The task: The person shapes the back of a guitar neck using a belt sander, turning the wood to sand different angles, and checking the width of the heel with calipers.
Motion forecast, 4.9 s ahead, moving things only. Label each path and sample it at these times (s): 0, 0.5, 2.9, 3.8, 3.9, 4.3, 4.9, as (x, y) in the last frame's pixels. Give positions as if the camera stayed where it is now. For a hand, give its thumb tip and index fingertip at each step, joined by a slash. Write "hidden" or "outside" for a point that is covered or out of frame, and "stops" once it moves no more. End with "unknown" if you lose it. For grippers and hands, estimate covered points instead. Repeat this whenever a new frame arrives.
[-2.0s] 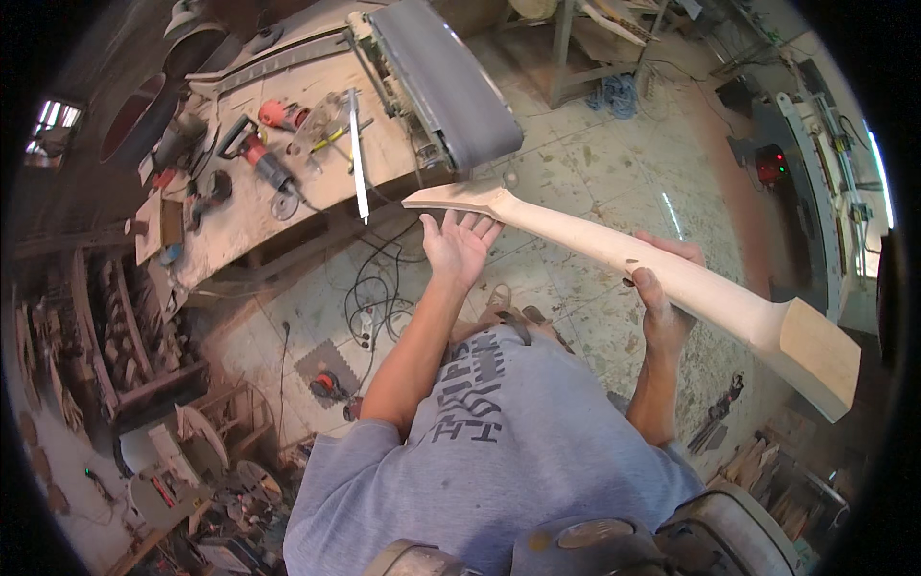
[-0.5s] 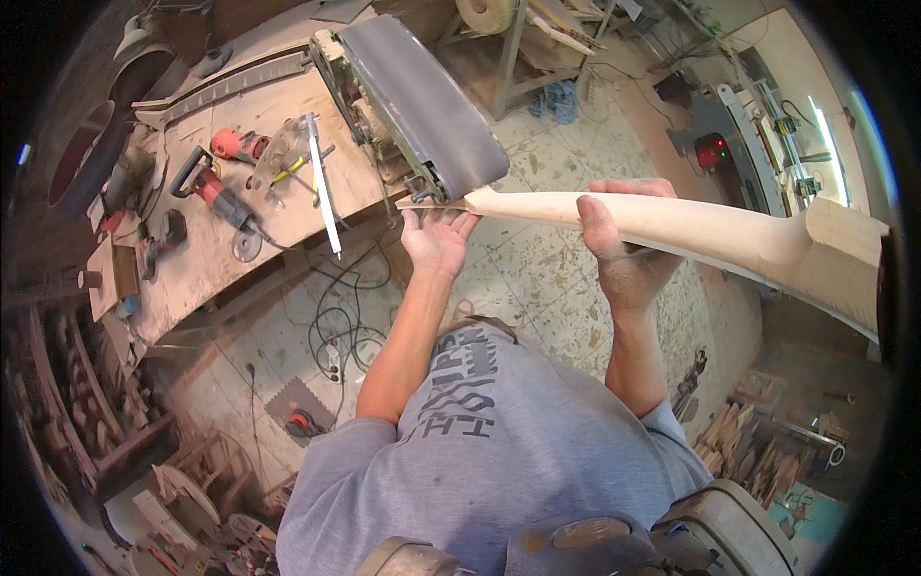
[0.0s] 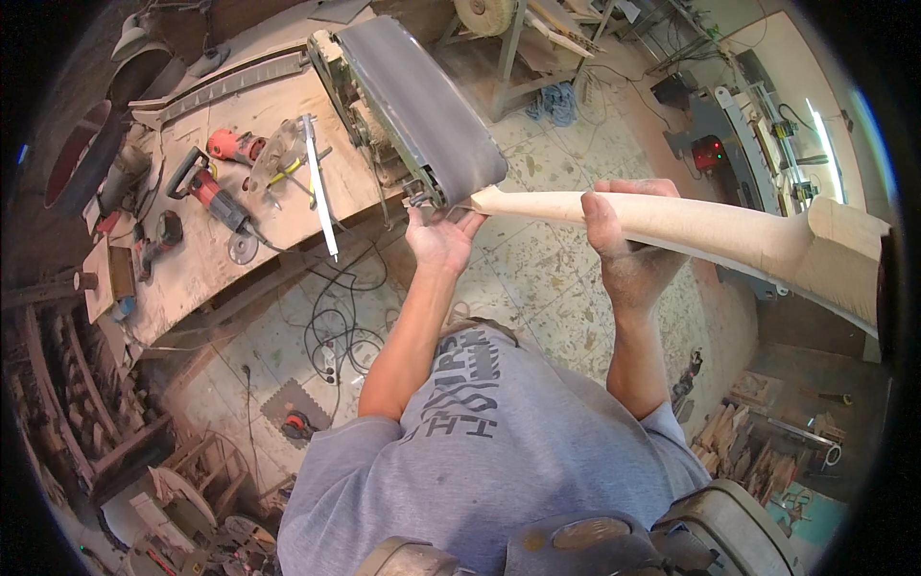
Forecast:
pale wooden guitar neck: (614, 215) (612, 201) (608, 196) (552, 246) (516, 265) (514, 286) (598, 271)
left hand: (411, 202)/(451, 191) (406, 205)/(446, 196) (409, 193)/(451, 186) (396, 221)/(412, 216) (382, 247)/(395, 237) (382, 269)/(393, 253) (421, 195)/(458, 184)
right hand: (588, 195)/(611, 189) (578, 190)/(612, 187) (585, 195)/(604, 198) (595, 263)/(593, 235) (591, 285)/(585, 250) (583, 320)/(586, 280) (601, 297)/(637, 268)

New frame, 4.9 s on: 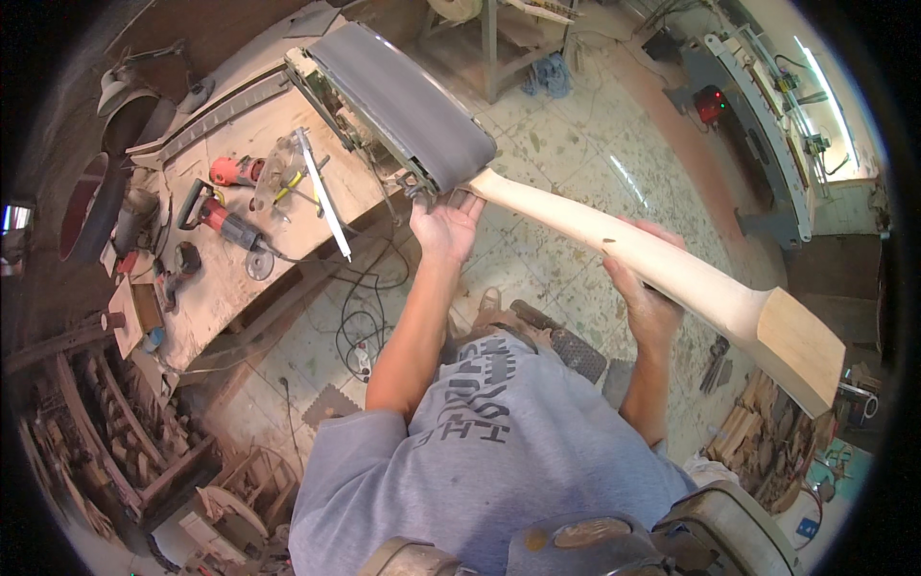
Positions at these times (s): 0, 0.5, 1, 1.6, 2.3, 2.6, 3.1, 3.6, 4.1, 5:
pale wooden guitar neck: (602, 233) (590, 213) (592, 199) (585, 191) (582, 179) (578, 171) (578, 160) (577, 147) (494, 266) (484, 270)
left hand: (418, 187)/(453, 170) (413, 186)/(448, 174) (417, 188)/(447, 173) (415, 184)/(446, 174) (417, 185)/(446, 175) (414, 185)/(445, 173) (415, 184)/(448, 173) (410, 183)/(438, 175) (361, 282)/(376, 259) (360, 253)/(379, 231)
right hand: (606, 259)/(638, 224) (587, 230)/(624, 188) (585, 219)/(618, 176) (574, 208)/(610, 173) (567, 195)/(605, 160) (566, 190)/(602, 152) (563, 178)/(596, 144) (572, 173)/(594, 149) (581, 284)/(574, 243) (553, 322)/(531, 312)

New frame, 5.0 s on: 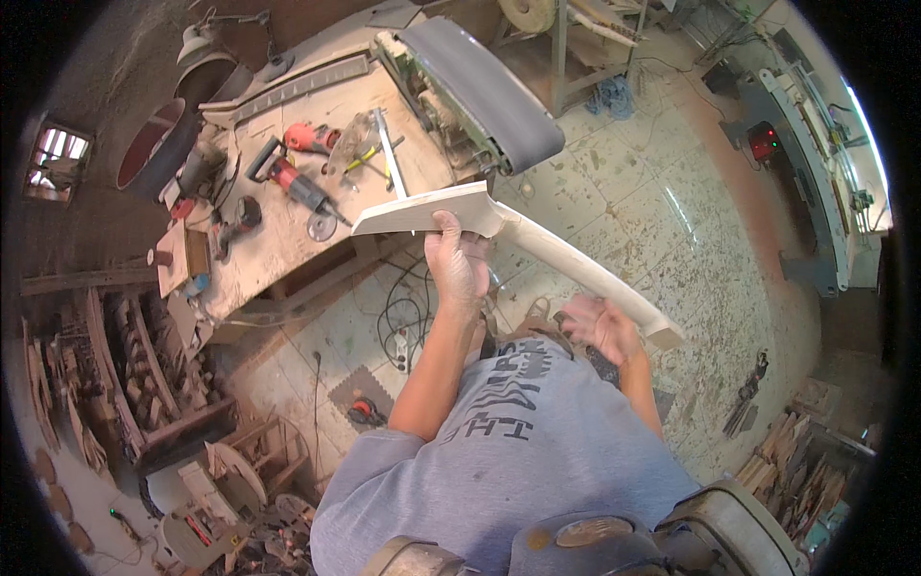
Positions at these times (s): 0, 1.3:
pale wooden guitar neck: (544, 246) (578, 79)
left hand: (433, 212)/(451, 199) (483, 70)/(474, 55)
right hand: (600, 314)/(579, 303) (576, 88)/(547, 59)

